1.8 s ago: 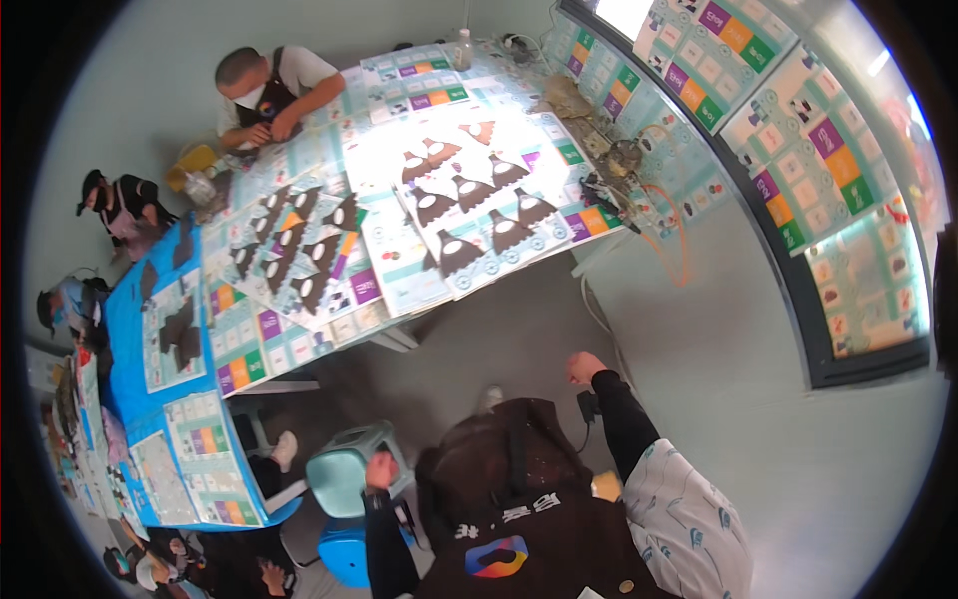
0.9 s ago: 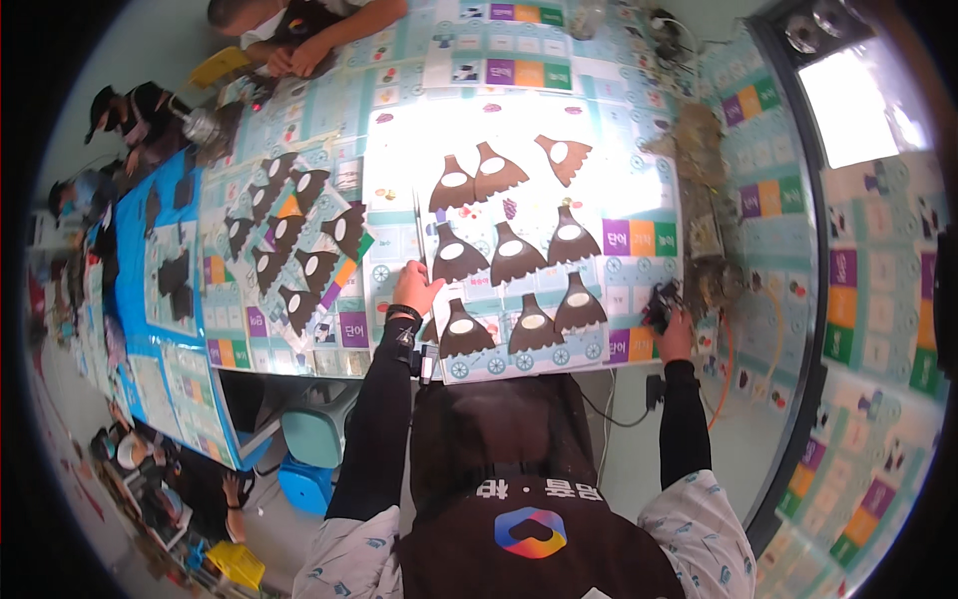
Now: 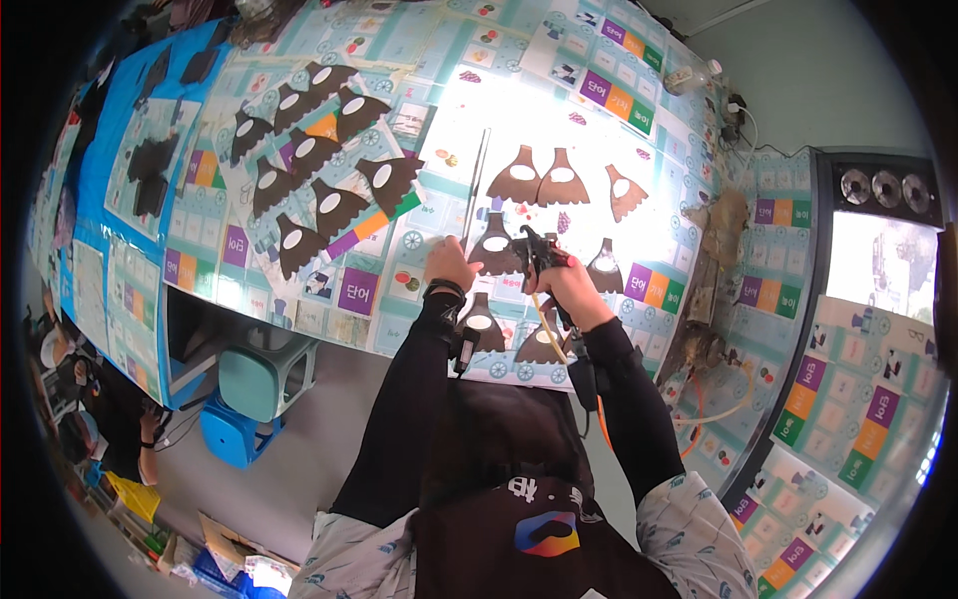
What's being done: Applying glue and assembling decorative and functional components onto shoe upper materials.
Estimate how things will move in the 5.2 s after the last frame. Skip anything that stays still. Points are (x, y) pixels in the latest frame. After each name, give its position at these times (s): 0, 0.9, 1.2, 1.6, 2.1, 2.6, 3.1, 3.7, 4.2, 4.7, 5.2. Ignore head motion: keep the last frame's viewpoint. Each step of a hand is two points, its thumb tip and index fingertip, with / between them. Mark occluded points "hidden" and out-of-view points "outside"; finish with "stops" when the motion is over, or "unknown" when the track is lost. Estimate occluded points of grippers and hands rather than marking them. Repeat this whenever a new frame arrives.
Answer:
black glue spray gun: (539, 252) (524, 253) (531, 252) (537, 250) (537, 253) (523, 255) (542, 256) (534, 255) (538, 250) (601, 209) (562, 167)
left hand: (476, 264)/(456, 251) (480, 266)/(458, 249) (479, 267)/(457, 249) (479, 266)/(457, 248) (478, 267)/(455, 249) (478, 267)/(455, 248) (477, 266)/(455, 251) (475, 265)/(453, 250) (474, 267)/(449, 247) (481, 217)/(462, 208) (487, 198)/(472, 187)
right hand: (543, 281)/(533, 270) (532, 279)/(530, 278) (540, 275)/(537, 273) (543, 276)/(541, 274) (545, 279)/(543, 275) (530, 280)/(529, 282) (545, 277)/(544, 278) (536, 277)/(531, 273) (536, 272)/(530, 264) (585, 234)/(578, 228) (554, 192)/(549, 201)

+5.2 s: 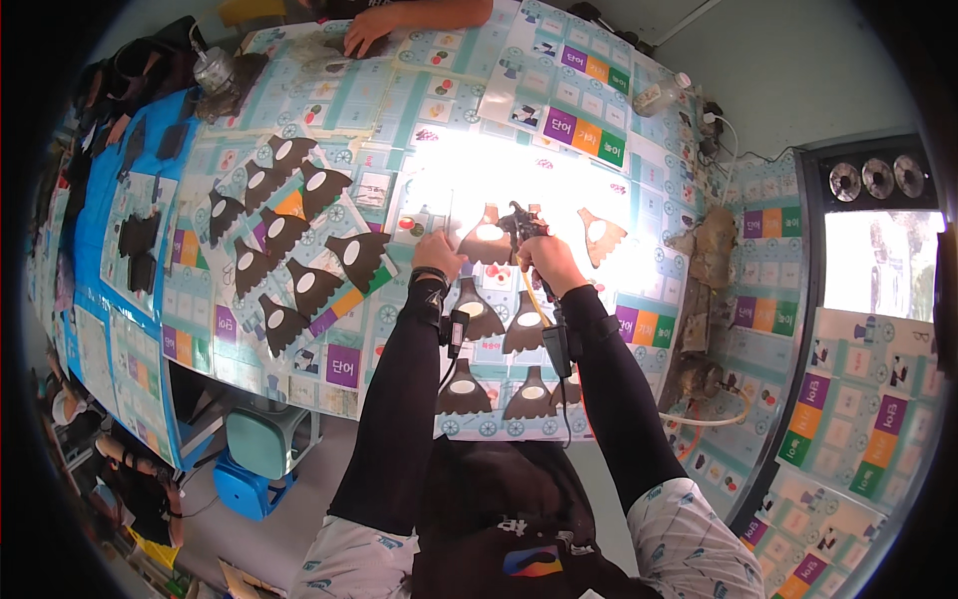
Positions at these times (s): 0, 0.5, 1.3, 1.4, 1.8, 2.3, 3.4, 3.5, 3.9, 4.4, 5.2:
black glue spray gun: (525, 228) (520, 240) (534, 241) (533, 235) (536, 243) (518, 240) (537, 241) (529, 242) (537, 244) (559, 247) (587, 246)
brown scalloped shoe piece with white oval: (539, 229) (539, 229) (539, 229) (539, 229) (539, 229) (539, 229) (539, 229) (539, 229) (539, 229) (551, 261) (555, 258)
left hand: (463, 257)/(446, 247) (463, 258)/(447, 247) (463, 259)/(446, 248) (461, 258)/(444, 246) (461, 258)/(443, 246) (462, 258)/(446, 246) (462, 259)/(444, 244) (462, 258)/(444, 246) (463, 260)/(444, 247) (459, 259)/(445, 247) (520, 273)/(508, 272)
right hand: (525, 249)/(522, 258) (524, 260)/(521, 266) (540, 265)/(540, 274) (537, 263)/(538, 270) (535, 262)/(535, 272) (522, 262)/(519, 271) (539, 263)/(536, 270) (532, 264)/(531, 274) (539, 264)/(537, 272) (562, 269)/(553, 266) (588, 269)/(586, 277)

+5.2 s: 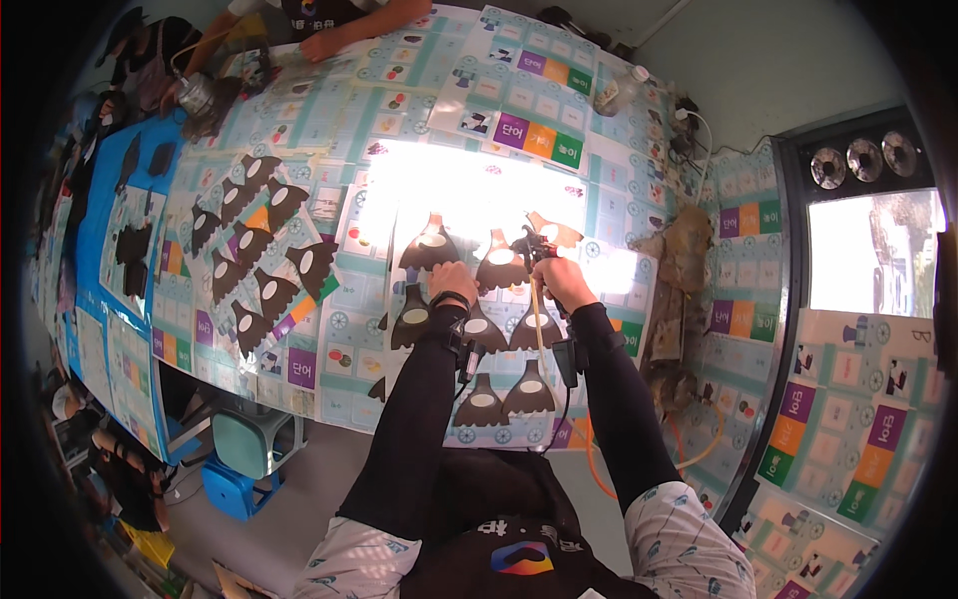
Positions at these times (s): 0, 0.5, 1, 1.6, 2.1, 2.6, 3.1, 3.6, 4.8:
black glue spray gun: (536, 250) (525, 259) (537, 254) (540, 254) (541, 255) (535, 260) (535, 263) (522, 263) (648, 284)
right hand: (537, 274)/(536, 282) (533, 277)/(533, 289) (542, 284)/(542, 291) (546, 279)/(546, 289) (544, 277)/(542, 289) (536, 279)/(538, 290) (535, 279)/(537, 291) (525, 282)/(523, 292) (652, 313)/(641, 296)

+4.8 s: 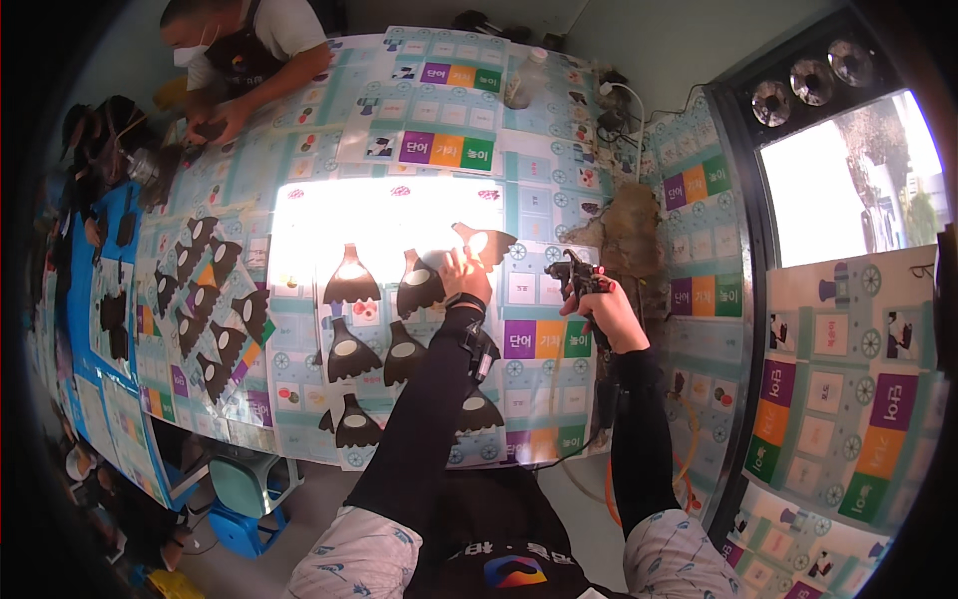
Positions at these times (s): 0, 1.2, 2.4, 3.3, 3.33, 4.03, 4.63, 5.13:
black glue spray gun: (578, 277) (528, 249) (534, 254) (523, 255) (523, 256) (530, 263) (535, 265) (546, 270)
right hand: (587, 308)/(573, 292) (528, 271)/(524, 269) (536, 272)/(534, 273) (528, 276)/(524, 272) (528, 277)/(524, 274) (531, 286)/(531, 294) (535, 286)/(536, 294) (548, 292)/(544, 288)

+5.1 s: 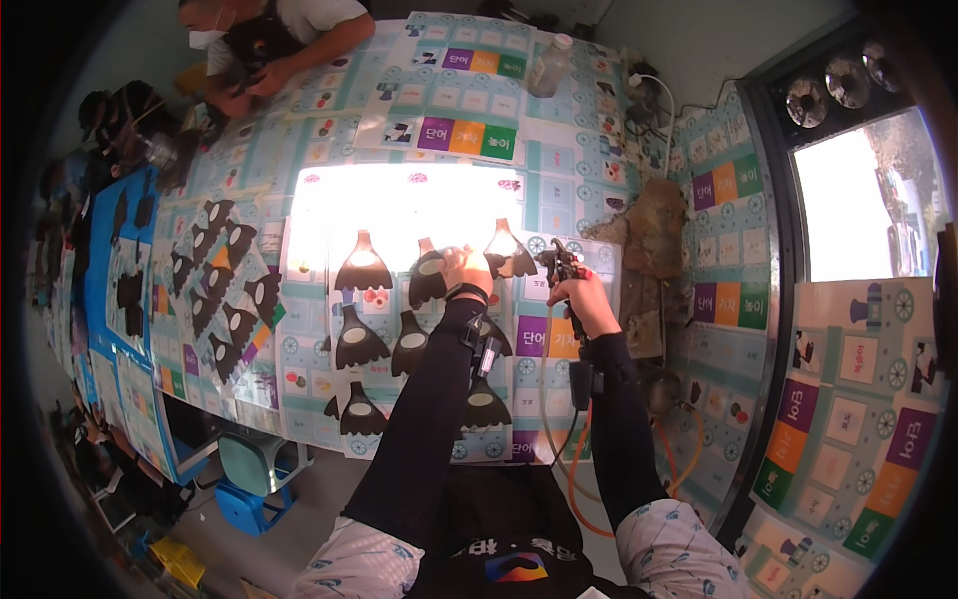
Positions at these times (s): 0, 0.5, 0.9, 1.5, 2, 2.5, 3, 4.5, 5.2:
black glue spray gun: (563, 267) (588, 316) (598, 328) (598, 328) (598, 328) (598, 328) (598, 328) hidden hidden
patterned sheet of nine brown shoe pieces: (424, 332) (424, 332) (424, 332) (437, 337) (435, 319) (438, 324) (428, 331) (261, 523) (258, 503)
brown scalloped shoe piece with white oval: (506, 252) (506, 252) (490, 245) (505, 238) (499, 232) (507, 227) (491, 232) (187, 489) (207, 491)
brown scalloped shoe piece with white oval: (430, 273) (430, 273) (425, 269) (447, 267) (444, 251) (451, 244) (436, 251) (219, 513) (233, 505)
left hand: (477, 259)/(468, 252) (420, 300)/(412, 284) (445, 283)/(449, 266) (333, 419)/(327, 409) (368, 429)/(358, 427) (387, 417)/(372, 416) (369, 420)/(365, 417) (347, 579)/(328, 568) (323, 531)/(316, 527)
right hand: (562, 289)/(559, 285) (579, 328)/(591, 303) (518, 272)/(519, 251) (531, 428)/(537, 417) (513, 431)/(526, 420) (517, 417)/(525, 401) (522, 411)/(527, 391) (313, 489)/(301, 481) (300, 484)/(300, 475)

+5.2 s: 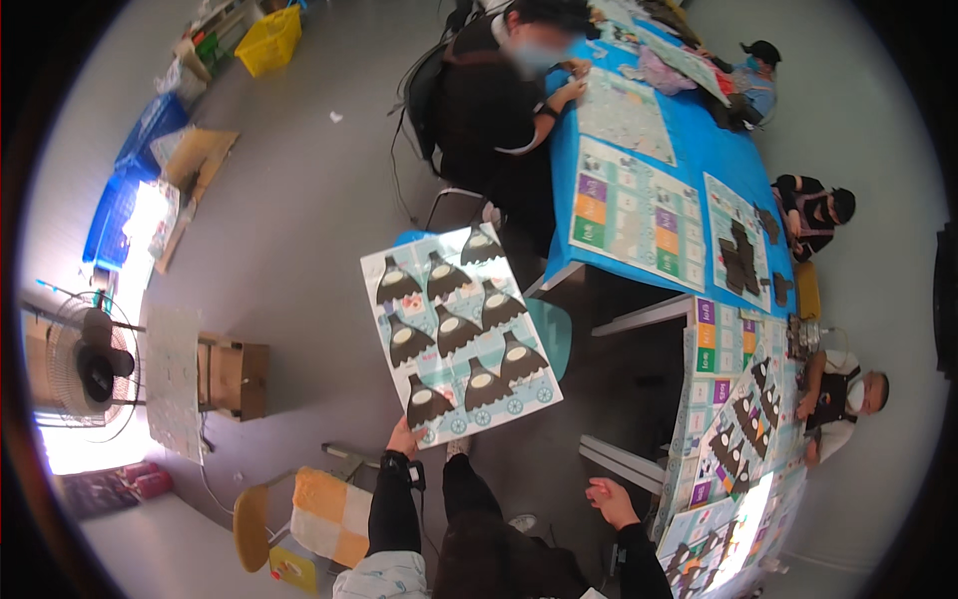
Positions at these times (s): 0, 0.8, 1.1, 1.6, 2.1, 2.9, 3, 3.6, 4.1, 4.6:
patterned sheet of nine brown shoe pieces: (457, 332) (451, 317) (458, 328) (488, 342) (515, 341) stops
brown scalloped shoe piece with white oval: (481, 246) (477, 243) (478, 251) (485, 263) (470, 274) (482, 273) stops
brown scalloped shoe piece with white oval: (445, 277) (444, 271) (446, 281) (464, 300) (471, 315) (488, 315) stops
patterned sheet of beige pieces: (174, 382) (174, 382) (174, 382) (174, 382) (174, 382) (174, 382) (174, 382) (176, 381) (197, 355) (361, 295)
left hand: (426, 434)/(420, 413) (422, 406)/(417, 394) (434, 421)/(430, 406) (502, 437)/(494, 426) (569, 436)/(563, 423) (242, 427)/(252, 437) (219, 442)/(231, 451) (186, 473)/(196, 473) (227, 440)/(218, 432) (370, 381)/(360, 371)
right hand: (591, 490)/(589, 481) (582, 490)/(578, 485) (576, 494)/(572, 489) (587, 519)/(583, 514) (601, 548)/(597, 544) (592, 460)/(590, 458) (602, 445)/(600, 441) (595, 451)/(595, 451) (510, 462)/(509, 461) (570, 567)/(567, 566)

